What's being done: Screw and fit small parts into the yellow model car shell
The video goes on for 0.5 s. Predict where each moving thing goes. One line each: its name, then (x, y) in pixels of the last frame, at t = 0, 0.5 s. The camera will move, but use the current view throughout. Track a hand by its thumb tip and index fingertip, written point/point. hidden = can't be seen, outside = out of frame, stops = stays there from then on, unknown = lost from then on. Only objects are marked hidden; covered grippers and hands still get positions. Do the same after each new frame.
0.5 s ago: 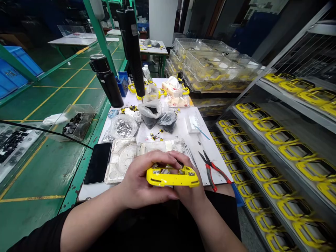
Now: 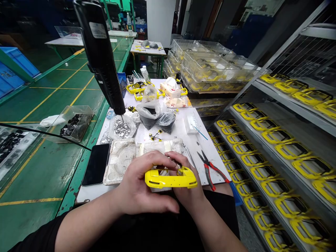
left hand: (185, 221)/(177, 169) (182, 209)/(176, 167)

